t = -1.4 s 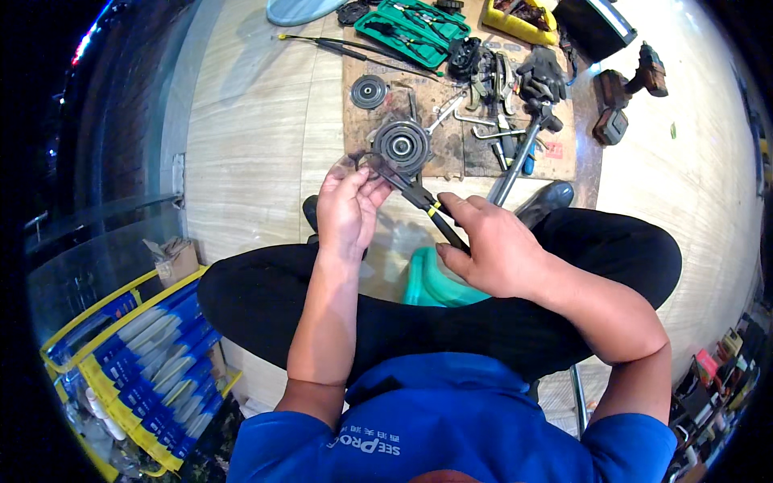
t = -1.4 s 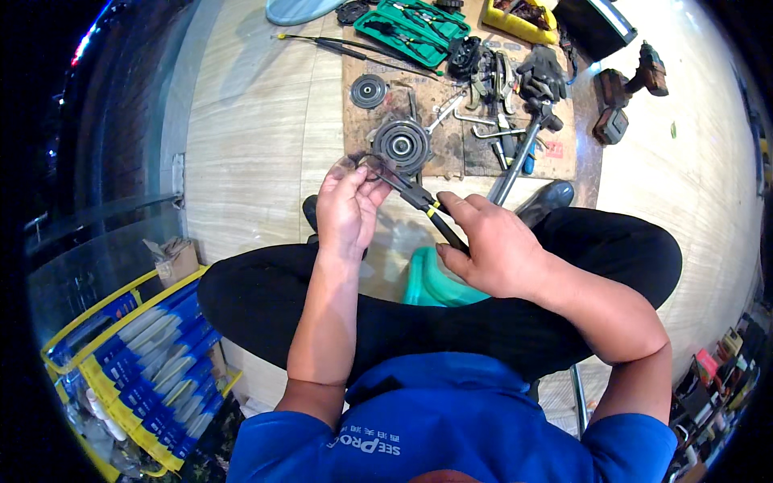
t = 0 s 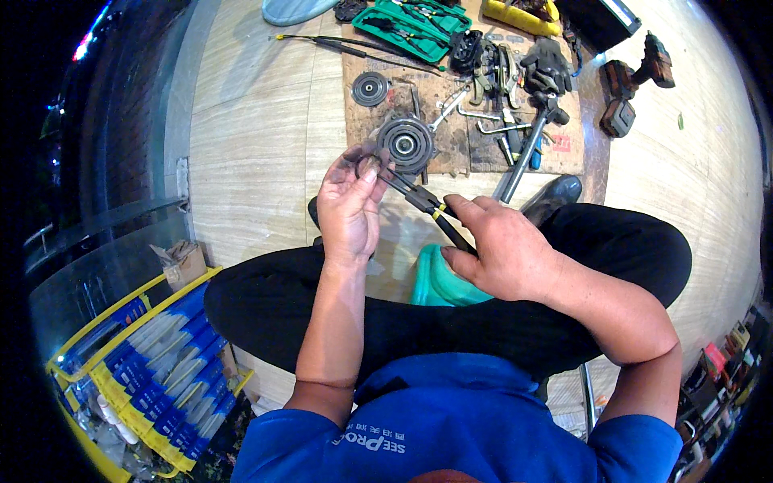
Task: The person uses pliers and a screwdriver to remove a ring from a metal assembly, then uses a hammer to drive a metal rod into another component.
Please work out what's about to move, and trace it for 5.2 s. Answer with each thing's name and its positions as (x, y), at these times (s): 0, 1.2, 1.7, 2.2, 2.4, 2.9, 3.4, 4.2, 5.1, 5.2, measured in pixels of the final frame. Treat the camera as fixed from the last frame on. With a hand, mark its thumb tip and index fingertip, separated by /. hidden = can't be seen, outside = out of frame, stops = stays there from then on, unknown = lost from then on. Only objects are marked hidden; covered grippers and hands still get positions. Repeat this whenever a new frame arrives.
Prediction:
black and yellow snap ring pliers: (436, 210) (441, 210) (441, 212) (444, 206) (449, 198) (435, 189) (426, 209) (455, 151) (456, 153) (464, 154)
metal snap ring: (368, 168) (369, 174) (368, 173) (372, 171) (383, 178) (419, 207) (422, 228) (434, 205) (432, 198) (408, 189)
left hand: (370, 170)/(360, 147) (356, 169)/(358, 155) (364, 171)/(361, 155) (372, 174)/(365, 154) (379, 176)/(380, 155) (406, 204)/(417, 186) (428, 221)/(445, 209) (415, 202)/(423, 199) (411, 196)/(415, 185) (410, 194)/(409, 183)
right hand: (455, 251)/(462, 214) (448, 238)/(447, 250) (444, 241)/(451, 255) (445, 237)/(452, 250) (454, 234)/(454, 234) (454, 210)/(434, 175) (451, 220)/(426, 191) (447, 187)/(451, 179) (452, 193)/(454, 179) (461, 194)/(463, 184)

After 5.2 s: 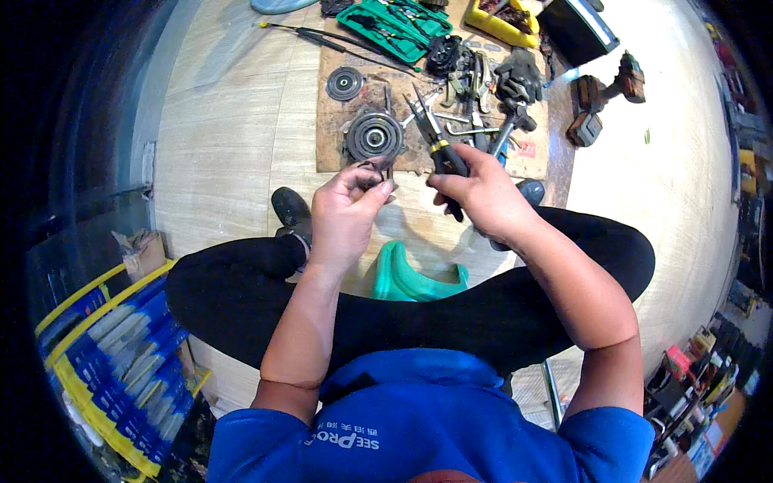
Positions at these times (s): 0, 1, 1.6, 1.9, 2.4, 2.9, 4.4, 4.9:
black and yellow snap ring pliers: (438, 146) (451, 169) (441, 156) (442, 149) (438, 155) (439, 173) (434, 210) (434, 209)
metal snap ring: (382, 176) (392, 183) (424, 205) (422, 197) (420, 199) (396, 184) (380, 171) (379, 172)
left hand: (384, 182)/(383, 171) (399, 195)/(397, 194) (430, 223)/(427, 217) (423, 209)/(417, 187) (415, 195)/(411, 189) (390, 175)/(389, 174) (377, 168)/(375, 164) (380, 166)/(378, 160)
right hand: (433, 183)/(435, 176) (461, 198)/(460, 195) (437, 198)/(437, 176) (438, 192)/(437, 173) (435, 196)/(431, 174) (442, 204)/(441, 194) (446, 219)/(441, 226) (441, 220)/(441, 231)

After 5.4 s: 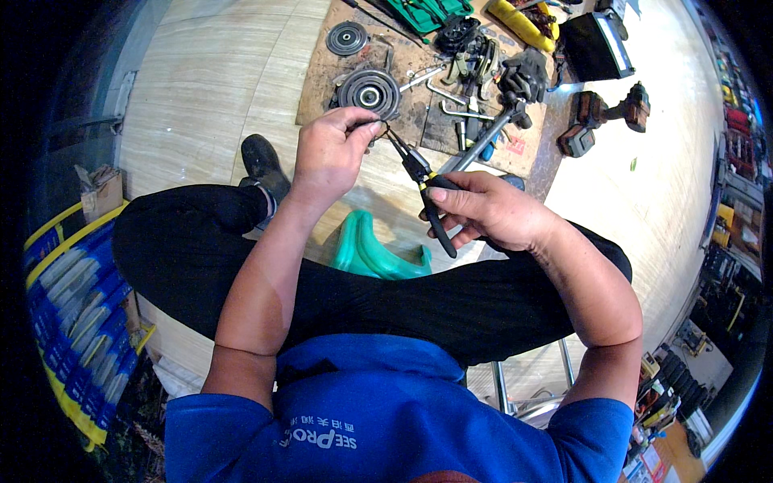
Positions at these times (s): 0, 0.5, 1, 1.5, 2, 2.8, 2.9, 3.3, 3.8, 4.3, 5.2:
black and yellow snap ring pliers: (426, 181) (426, 181) (426, 181) (426, 181) (421, 182) (420, 119) (419, 118) (416, 116) (411, 112) (406, 115) (405, 141)
metal snap ring: (376, 129) (375, 129) (376, 130) (377, 130) (380, 141) (384, 98) (384, 97) (380, 95) (373, 97) (368, 98) hidden
left hand: (376, 125)/(376, 118) (373, 124)/(373, 117) (374, 125)/(373, 118) (377, 127)/(375, 121) (380, 136)/(381, 132) (370, 108)/(351, 96) (373, 109)/(351, 95) (377, 111)/(350, 94) (369, 107)/(349, 94) (367, 108)/(350, 95) (364, 112)/(349, 97)
right hand: (431, 190)/(424, 207) (436, 178)/(429, 206) (438, 179)/(430, 209) (435, 179)/(430, 208) (424, 173)/(426, 197) (404, 105)/(418, 133) (404, 103)/(421, 131) (399, 103)/(418, 128) (391, 101)/(409, 122) (384, 101)/(402, 117) (381, 117)/(391, 132)

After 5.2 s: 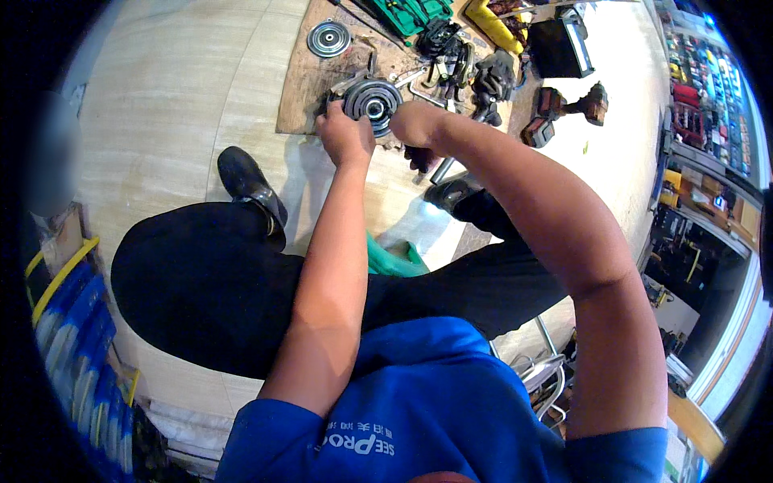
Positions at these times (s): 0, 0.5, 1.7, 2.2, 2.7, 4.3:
black and yellow snap ring pliers: (414, 152) (415, 138) (412, 136) (410, 132) (411, 130) (405, 138)
left hand: (358, 119)/(340, 104) (359, 117)/(343, 102) (364, 119)/(342, 105) (363, 113)/(332, 100) (366, 115)/(335, 101) (387, 113)/(343, 110)
right hand: (390, 129)/(398, 143) (389, 122)/(403, 141) (389, 119)/(402, 135) (383, 116)/(397, 130) (386, 115)/(395, 127) (382, 122)/(390, 137)

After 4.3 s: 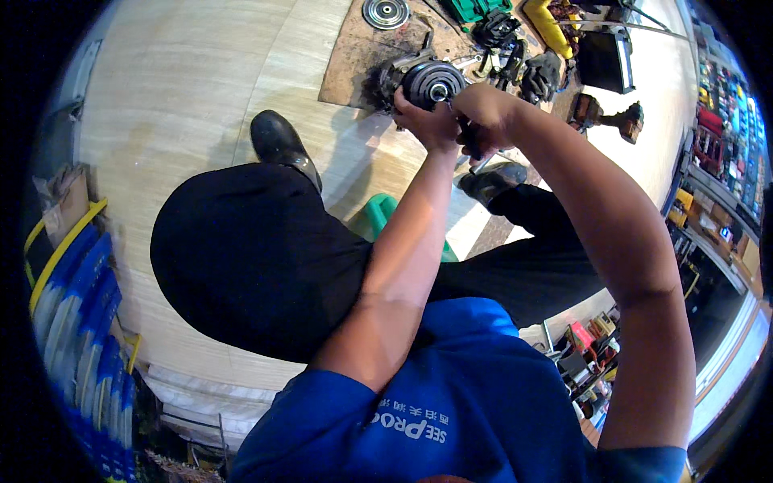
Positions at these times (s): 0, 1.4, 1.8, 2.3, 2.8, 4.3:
black and yellow snap ring pliers: (466, 132) (470, 110) (470, 117) (510, 122) (555, 136) outside
left hand: (441, 98)/(394, 88) (438, 104)/(395, 87) (437, 103)/(393, 86) (434, 106)/(392, 88) (404, 90)/(388, 76) outside
right hand: (446, 112)/(450, 127) (462, 93)/(462, 111) (467, 103)/(463, 122) (520, 131)/(515, 139) (563, 160)/(548, 146) (453, 16)/(469, 11)

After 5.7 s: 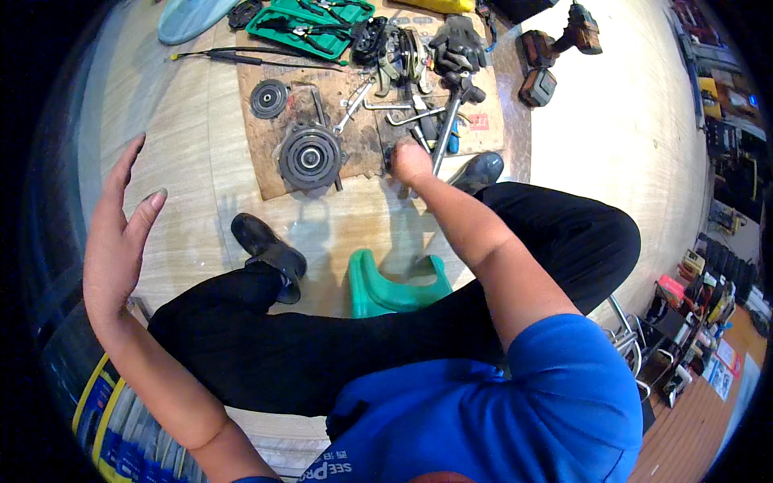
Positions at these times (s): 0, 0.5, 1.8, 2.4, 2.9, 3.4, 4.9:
left hand: (155, 197)/(138, 142) (153, 195)/(138, 142) (163, 190)/(144, 140) (163, 187)/(149, 137) (167, 179)/(155, 130) (176, 177)/(157, 130) (172, 184)/(157, 139)
right hand: (393, 158)/(399, 155) (435, 122)/(447, 118) (386, 139)/(388, 136) (375, 141)/(381, 141) (419, 117)/(425, 117) (400, 133)/(404, 131) (358, 137)/(356, 129)

